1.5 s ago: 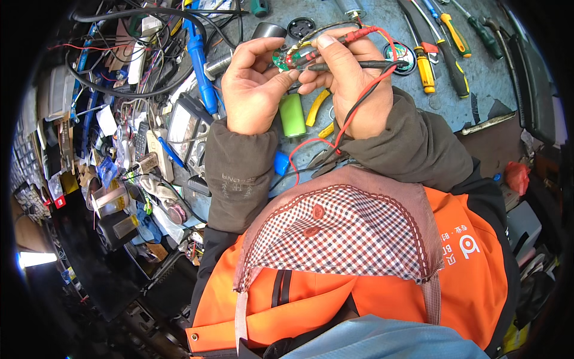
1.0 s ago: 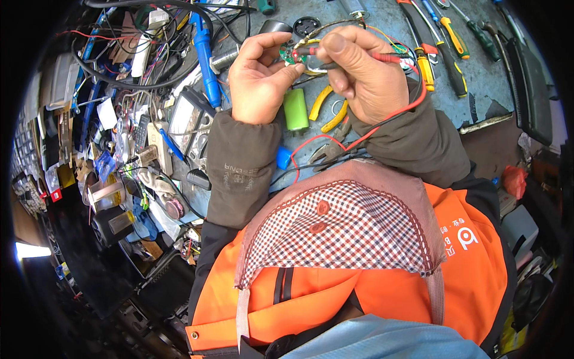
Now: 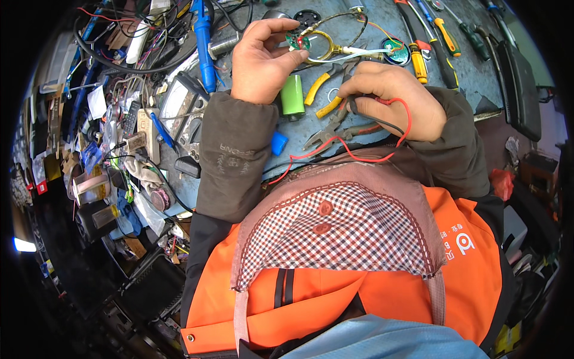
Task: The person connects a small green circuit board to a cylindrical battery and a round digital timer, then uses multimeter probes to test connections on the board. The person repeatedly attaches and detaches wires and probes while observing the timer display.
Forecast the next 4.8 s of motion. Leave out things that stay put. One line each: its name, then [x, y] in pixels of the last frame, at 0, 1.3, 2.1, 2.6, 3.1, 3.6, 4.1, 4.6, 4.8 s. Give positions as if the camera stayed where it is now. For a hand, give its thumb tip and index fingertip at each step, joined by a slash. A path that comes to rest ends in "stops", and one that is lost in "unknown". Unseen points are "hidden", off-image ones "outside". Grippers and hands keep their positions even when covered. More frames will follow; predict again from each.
red and black multimeter probes: [361, 99] [338, 43] [337, 43] [336, 43] [335, 43] [335, 43] [343, 44] stops
right hand: [357, 104]/[351, 92] [355, 26]/[335, 30] [351, 29]/[331, 30] [348, 27]/[331, 30] [347, 27]/[330, 30] [347, 28]/[330, 31] [355, 29]/[335, 31] [358, 27]/[336, 30] [359, 27]/[336, 30]

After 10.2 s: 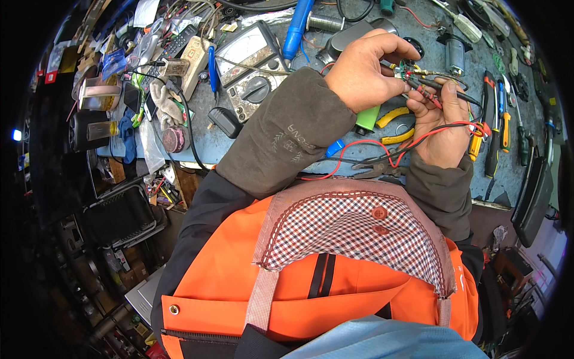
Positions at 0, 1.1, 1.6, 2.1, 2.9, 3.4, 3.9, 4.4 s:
small green circuit board: [404, 70] [405, 70] [405, 70] [404, 66] [415, 73] [419, 72] [417, 75] [418, 70]
red and black multimeter probes: [436, 92] [436, 93] [436, 93] [437, 124] [444, 93] [446, 92] [444, 90] [444, 88]
left hand: [405, 87]/[416, 58] [406, 88]/[416, 58] [408, 89]/[419, 61] [404, 85]/[409, 53] [403, 84]/[413, 56] [403, 86]/[404, 75] [401, 88]/[400, 81] [397, 82]/[401, 51]
right hand: [454, 87]/[436, 79] [454, 88]/[437, 80] [455, 87]/[436, 79] [455, 89]/[440, 102] [414, 84]/[413, 78] [418, 82]/[417, 70] [415, 81]/[413, 81] [413, 78]/[415, 66]

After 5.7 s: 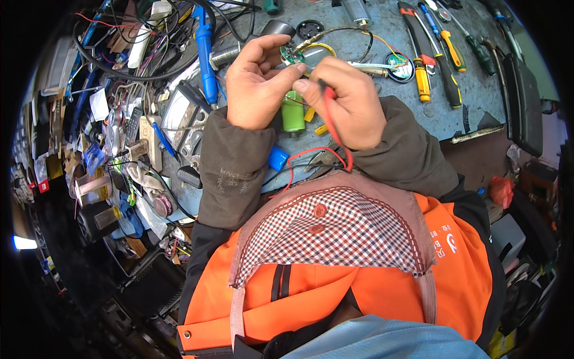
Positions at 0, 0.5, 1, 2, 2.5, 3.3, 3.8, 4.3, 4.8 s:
red and black multimeter probes: [325, 90] [363, 66] [367, 62] [371, 63] [368, 62] [350, 66] stops
white battery connector with thin wires: hidden [323, 113] [323, 113] [325, 104] [307, 71] [307, 80] [308, 81] [309, 82] [315, 81]
left hand: [303, 68]/[289, 39] [305, 69]/[289, 40] [303, 68]/[288, 45] [313, 109]/[320, 101] [308, 82]/[309, 75] [305, 89]/[305, 81] [306, 91]/[305, 86] [306, 91]/[304, 87] [311, 91]/[302, 90]
right hand: [299, 89]/[321, 93] [374, 45]/[339, 46] [346, 53]/[330, 45] [349, 54]/[337, 38] [345, 50]/[338, 50] [330, 60]/[326, 56] [324, 61]/[322, 57] [323, 62]/[320, 59] [331, 62]/[329, 58]

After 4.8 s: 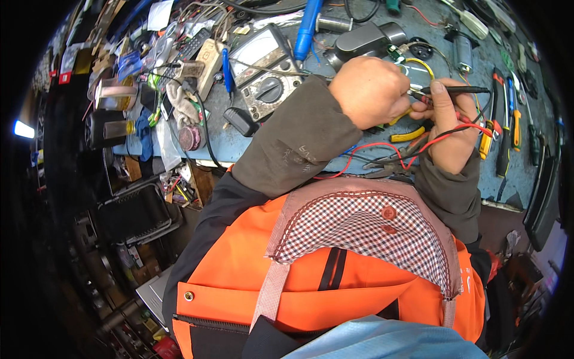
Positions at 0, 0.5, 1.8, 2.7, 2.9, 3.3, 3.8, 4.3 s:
red and black multimeter probes: [446, 98] [446, 98] [462, 99] stops
left hand: [403, 98]/[394, 93] [402, 99]/[393, 93] [416, 117]/[409, 116] stops
right hand: [436, 85]/[432, 80] [437, 84]/[433, 79] [456, 90]/[450, 84] stops

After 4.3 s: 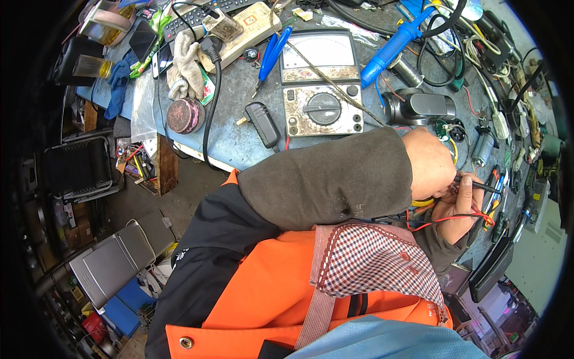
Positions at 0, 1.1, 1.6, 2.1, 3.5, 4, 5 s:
red and black multimeter probes: [472, 188] [462, 190] [468, 192] [469, 190] [434, 199] [414, 197] [414, 197]
left hand: [432, 188]/[423, 182] [422, 177]/[417, 169] [426, 185]/[423, 178] [432, 191]/[423, 180] [436, 138]/[438, 124] [428, 131]/[429, 120] [433, 141]/[439, 113]
right hand: [469, 180]/[465, 171] [462, 178]/[458, 172] [466, 181]/[462, 174] [467, 181]/[463, 173] [435, 215]/[439, 201] [442, 138]/[446, 127] [454, 140]/[446, 137]

